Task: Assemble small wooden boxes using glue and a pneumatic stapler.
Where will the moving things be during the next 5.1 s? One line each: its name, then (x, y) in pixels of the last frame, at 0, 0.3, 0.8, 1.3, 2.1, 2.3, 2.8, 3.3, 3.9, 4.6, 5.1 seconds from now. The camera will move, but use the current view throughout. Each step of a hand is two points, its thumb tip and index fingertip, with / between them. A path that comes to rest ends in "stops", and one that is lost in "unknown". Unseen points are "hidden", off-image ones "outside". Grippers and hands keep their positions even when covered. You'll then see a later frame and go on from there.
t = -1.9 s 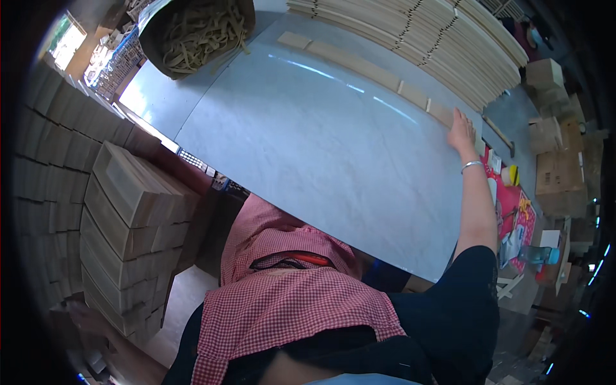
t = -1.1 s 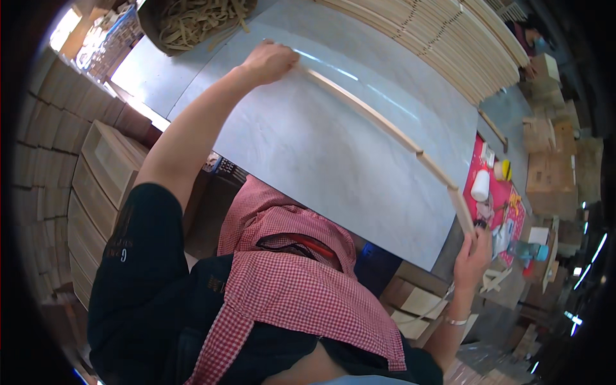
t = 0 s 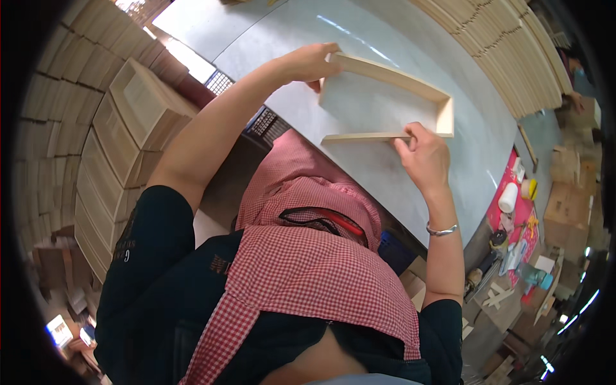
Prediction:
folding wooden box frame: (387, 101) (386, 99) (387, 101) (387, 102) (388, 103) (387, 100) (371, 101) (378, 99) (383, 101) (399, 98) (385, 100)
tan rubber band: hidden hidden hidden hidden outside outside (279, 3) (375, 42) (345, 52) (351, 66) (388, 137)
left hand: (334, 68)/(334, 59) (349, 75)/(336, 65) (336, 88)/(331, 53) (327, 112)/(334, 59) (324, 113)/(337, 70) (326, 114)/(337, 66) (334, 122)/(341, 71) (328, 118)/(339, 64) (324, 119)/(331, 56) (327, 116)/(338, 64) (320, 111)/(325, 63)
right hand: (399, 139)/(404, 132) (392, 131)/(401, 125) (393, 130)/(403, 126) (394, 131)/(403, 127) (330, 107)/(344, 111) (330, 108)/(342, 106) (288, 4)/outside (358, 28)/(360, 31) (359, 55)/(361, 56) (340, 97)/(343, 95) (442, 155)/(440, 144)

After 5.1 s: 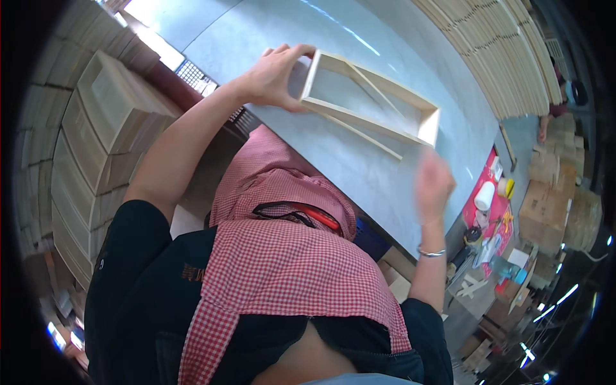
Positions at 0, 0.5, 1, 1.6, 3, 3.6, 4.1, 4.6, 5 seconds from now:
folding wooden box frame: (372, 98) (372, 103) (372, 104) (380, 104) (366, 111) stops
tan rubber band: (371, 138) (368, 125) (366, 127) (393, 82) hidden hidden hidden hidden hidden
white glue bottle with red nozzle: (485, 194) (485, 194) (485, 194) (485, 194) (411, 139) (370, 122) (379, 93) (412, 116) (445, 151)
small white nozzle cap: hidden hidden hidden hidden (357, 92) (273, 66) (272, 69) (271, 69) (268, 67)
left hand: (302, 105)/(312, 54) (300, 106)/(315, 54) (306, 100)/(310, 66) (299, 96)/(315, 69) (271, 83)/(278, 71) (272, 73)/(274, 65) (271, 75)/(273, 67) stops
right hand: (425, 161)/(425, 150) (427, 142)/(436, 119) (434, 156)/(432, 145) (433, 162)/(436, 148) (424, 149)/(433, 134) (371, 129)/(399, 109) (375, 99)/(405, 84) (405, 119)/(437, 110) (439, 152)/(467, 150)

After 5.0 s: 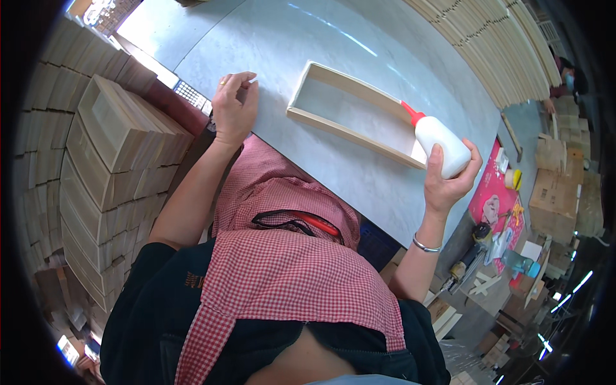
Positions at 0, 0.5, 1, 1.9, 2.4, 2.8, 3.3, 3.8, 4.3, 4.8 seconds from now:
white glue bottle with red nozzle: (440, 144) (463, 170) (451, 208) (385, 167) (435, 205) (451, 214) (498, 195) (496, 195) stops
left hand: (253, 88)/(254, 78) (252, 86)/(253, 78) (248, 84)/(249, 76) (253, 82)/(256, 73) (251, 82)/(254, 73) (247, 81)/(248, 72) (234, 82)/(236, 73) (226, 66)/(226, 63) (230, 62)/(228, 65) (242, 79)/(241, 70)
right hand: (435, 145)/(464, 140) (461, 171)/(483, 170) (448, 212)/(473, 207) (377, 175)/(413, 159) (431, 210)/(459, 204) (449, 216)/(470, 213) (493, 197)/(499, 209) (489, 257)/(490, 258) (413, 287)/(404, 297) (455, 309)/(462, 315)

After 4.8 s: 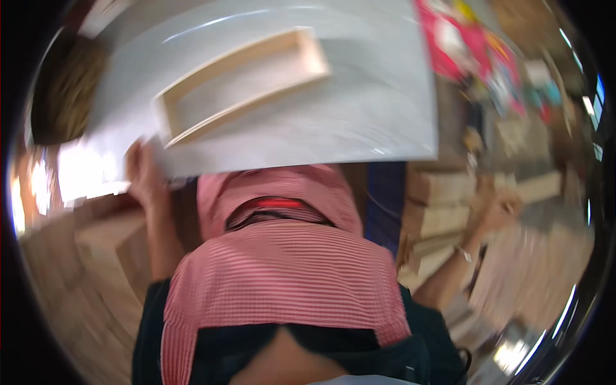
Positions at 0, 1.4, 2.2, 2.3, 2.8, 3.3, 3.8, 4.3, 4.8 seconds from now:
folding wooden box frame: (241, 85) (241, 85) (241, 85) (241, 85) (241, 85) (241, 85) (228, 101) (217, 118) (206, 135)
thin rectangular wooden panel: (529, 190) (233, 81) (241, 82) (241, 82) (239, 82) (242, 77) (238, 84) (240, 85) (237, 89)
yellow pneumatic stapler: (474, 111) (474, 111) (474, 111) (474, 111) (474, 111) (474, 111) (474, 111) (474, 111) (470, 94)
left hand: (145, 148)/(142, 142) (186, 143)/(177, 137) (177, 149)/(171, 144) (176, 148)/(169, 144) (173, 156)/(168, 151) (255, 113)/(238, 82) (282, 99)/(270, 72) (287, 95)/(273, 71) (294, 86)/(277, 64)
right hand: (497, 184)/(510, 186) (280, 85)/(234, 58) (342, 57)/(337, 47) (349, 72)/(345, 66) (341, 83)/(338, 83) (315, 48)/(317, 52) (317, 57)/(322, 57) (332, 89)/(337, 89) (460, 97)/(475, 86)

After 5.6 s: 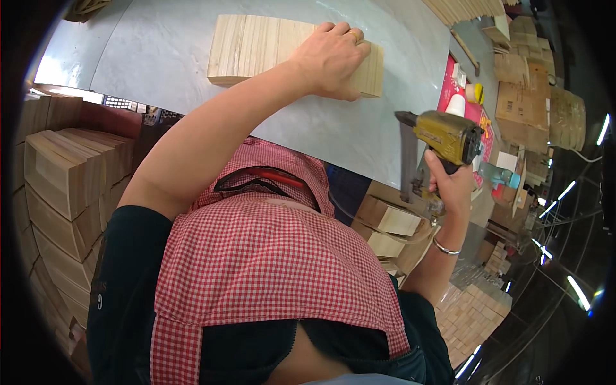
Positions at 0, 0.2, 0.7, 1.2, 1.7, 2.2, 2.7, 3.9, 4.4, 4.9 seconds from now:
folding wooden box frame: (241, 81) (241, 81) (241, 81) (241, 81) (241, 81) (241, 81) hidden (259, 56) (261, 58) (253, 56)
thin rectangular wooden panel: (294, 50) (295, 52) (294, 53) (303, 52) (306, 54) (306, 48) (306, 40) (286, 36) (288, 39) (281, 36)
yellow pneumatic stapler: (445, 138) (440, 129) (435, 122) (419, 112) (413, 106) (395, 97) (364, 87) (401, 113) (410, 99) (405, 86)
left hand: (353, 81)/(356, 51) (354, 81)/(357, 52) (351, 83)/(357, 50) (260, 69)/(266, 34) (266, 64)/(270, 33) (247, 86)/(249, 41) (257, 84)/(257, 37) (201, 14)/(193, 11) (193, 21)/(186, 18) (210, 14)/(192, 1)
right hand: (433, 154)/(436, 157) (422, 143)/(427, 146) (417, 139)/(421, 146) (400, 133)/(408, 127) (387, 124)/(397, 123) (365, 123)/(378, 110) (322, 118)/(335, 101) (379, 132)/(395, 112) (390, 122)/(401, 107) (389, 116)/(397, 99)

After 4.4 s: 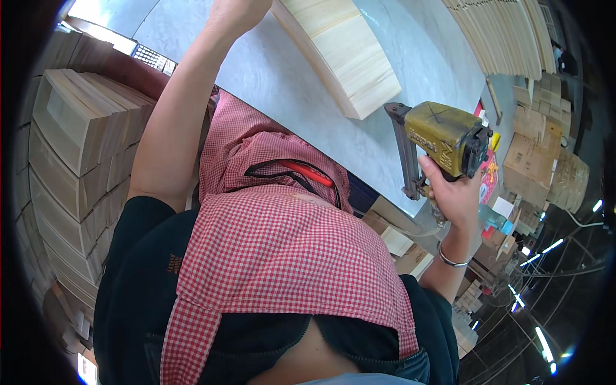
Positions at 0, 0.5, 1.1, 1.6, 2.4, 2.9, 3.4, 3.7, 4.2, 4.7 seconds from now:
folding wooden box frame: (316, 60) (318, 59) (367, 89) (363, 88) (363, 88) (363, 88) (363, 88) (363, 88) hidden hidden
thin rectangular wooden panel: (344, 48) (343, 46) (337, 51) (339, 52) (346, 54) (368, 57) (372, 57) (361, 50) (393, 37) (362, 39)
yellow pneumatic stapler: (442, 140) (441, 127) (463, 142) (462, 125) (464, 115) (453, 115) (456, 113) (461, 117) (448, 94) (419, 94)
left hand: (256, 0)/outside (281, 1)/outside (350, 67)/(354, 27) (353, 69)/(357, 23) (327, 63)/(338, 8) (324, 71)/(350, 14) (342, 77)/(344, 20) (325, 81)/(329, 11) (325, 72)/outside (309, 81)/outside
right hand: (424, 159)/(436, 147) (424, 153)/(433, 138) (444, 154)/(448, 155) (444, 137)/(447, 140) (446, 133)/(451, 137) (435, 136)/(441, 136) (437, 135)/(444, 137) (435, 142)/(445, 133) (422, 131)/(430, 103) (382, 129)/(398, 104)

